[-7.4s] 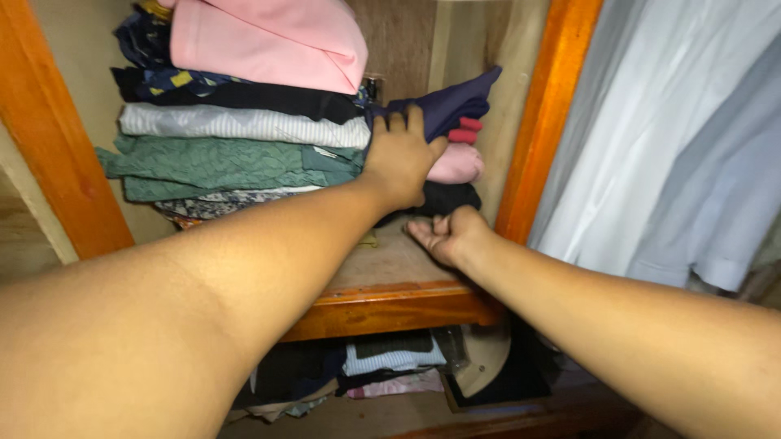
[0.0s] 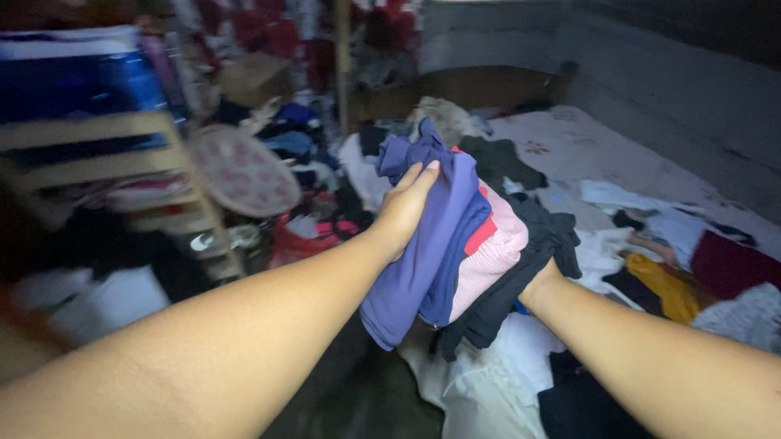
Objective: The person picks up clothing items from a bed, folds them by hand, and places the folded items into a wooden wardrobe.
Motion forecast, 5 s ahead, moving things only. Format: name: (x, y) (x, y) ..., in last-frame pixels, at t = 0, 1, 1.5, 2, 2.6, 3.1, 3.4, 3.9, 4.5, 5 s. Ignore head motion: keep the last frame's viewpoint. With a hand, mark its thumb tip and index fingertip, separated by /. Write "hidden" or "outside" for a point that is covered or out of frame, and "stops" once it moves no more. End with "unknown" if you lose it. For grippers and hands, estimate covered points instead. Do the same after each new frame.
stack of folded clothes with purple shirt on top: (461, 244) (535, 256) (659, 206) (658, 220) (653, 227) (645, 223) (635, 224) stops
left hand: (434, 165)/(435, 161) (531, 192)/(507, 190) (680, 193)/(658, 185) (671, 273)/(668, 269) (662, 280)/(667, 272) (645, 283)/(654, 275) (633, 277)/(638, 273) (610, 245)/(617, 238) (575, 179)/(584, 168) (532, 114)/(530, 95)

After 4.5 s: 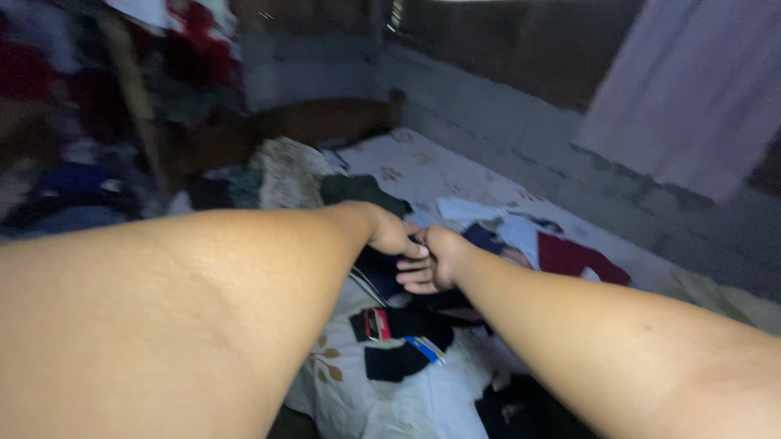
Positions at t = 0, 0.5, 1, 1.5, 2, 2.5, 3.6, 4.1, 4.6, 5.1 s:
left hand: (424, 255)/(419, 230) (369, 211)/(351, 178) (89, 343)/(47, 252) unknown
right hand: (415, 237)/(403, 252) (362, 180)/(347, 211) (23, 307)/outside unknown

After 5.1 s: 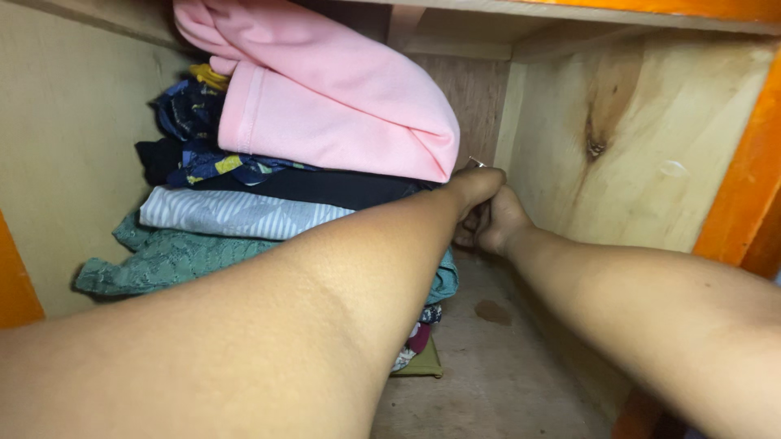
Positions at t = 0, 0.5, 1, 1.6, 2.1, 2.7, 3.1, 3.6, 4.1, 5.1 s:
pink body mist bottle: (476, 173) (470, 174) (491, 216) (517, 271) (643, 367) outside outside outside (564, 421) outside
left hand: (499, 181)/(493, 186) (509, 197)/(492, 201) (513, 214)/(503, 198) (511, 218)/(484, 198) (518, 201)/(466, 205) (773, 371)/(701, 351) outside/(700, 378) outside outside outside
right hand: (475, 180)/(462, 186) (469, 183)/(453, 196) (450, 222)/(449, 223) (461, 213)/(456, 205) (468, 250)/(464, 214) outside outside (622, 380)/(601, 373) (572, 406)/(557, 392) outside

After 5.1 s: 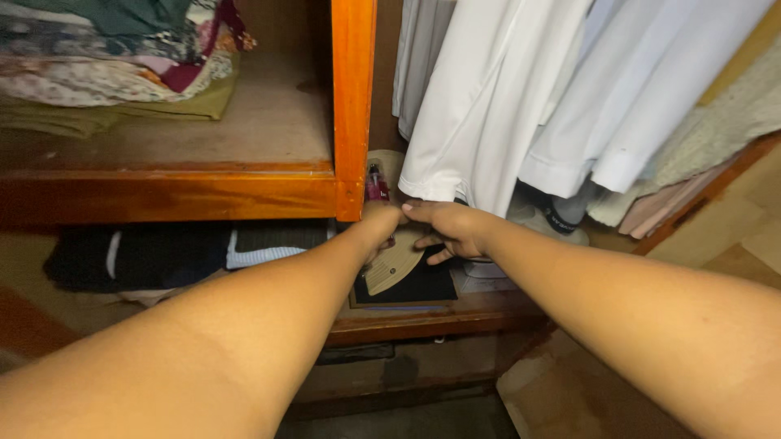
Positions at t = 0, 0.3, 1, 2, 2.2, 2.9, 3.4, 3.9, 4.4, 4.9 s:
left hand: (409, 214)/(406, 213) (416, 218)/(410, 224) (404, 233)/(401, 234) (715, 432)/(682, 422) (619, 327)/(607, 326) (107, 35)/(87, 45) outside outside outside outside
right hand: (404, 210)/(401, 212) (420, 206)/(413, 204) (393, 203)/(384, 215) outside/(710, 379) (684, 353)/(628, 324) (262, 29)/(259, 65) outside/(246, 11) outside outside outside/(159, 8)

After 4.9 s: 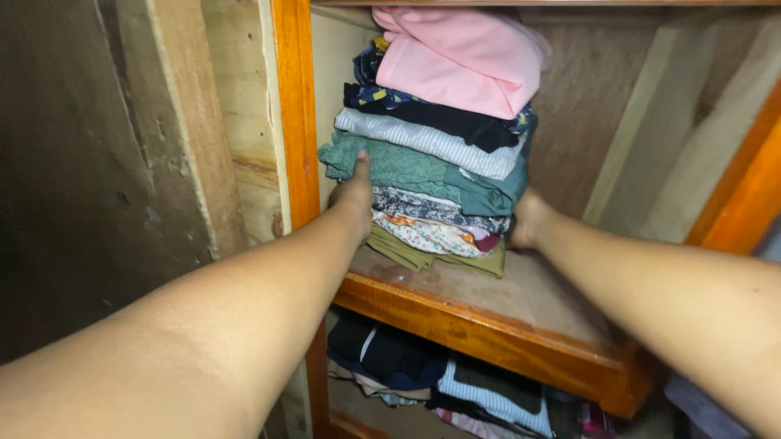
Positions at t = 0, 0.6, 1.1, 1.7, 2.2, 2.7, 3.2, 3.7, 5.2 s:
left hand: (365, 150)/(361, 188) (427, 181)/(422, 205) (593, 262)/(575, 281) unknown
right hand: (495, 168)/(462, 188) (546, 202)/(522, 219) outside/(678, 348) unknown

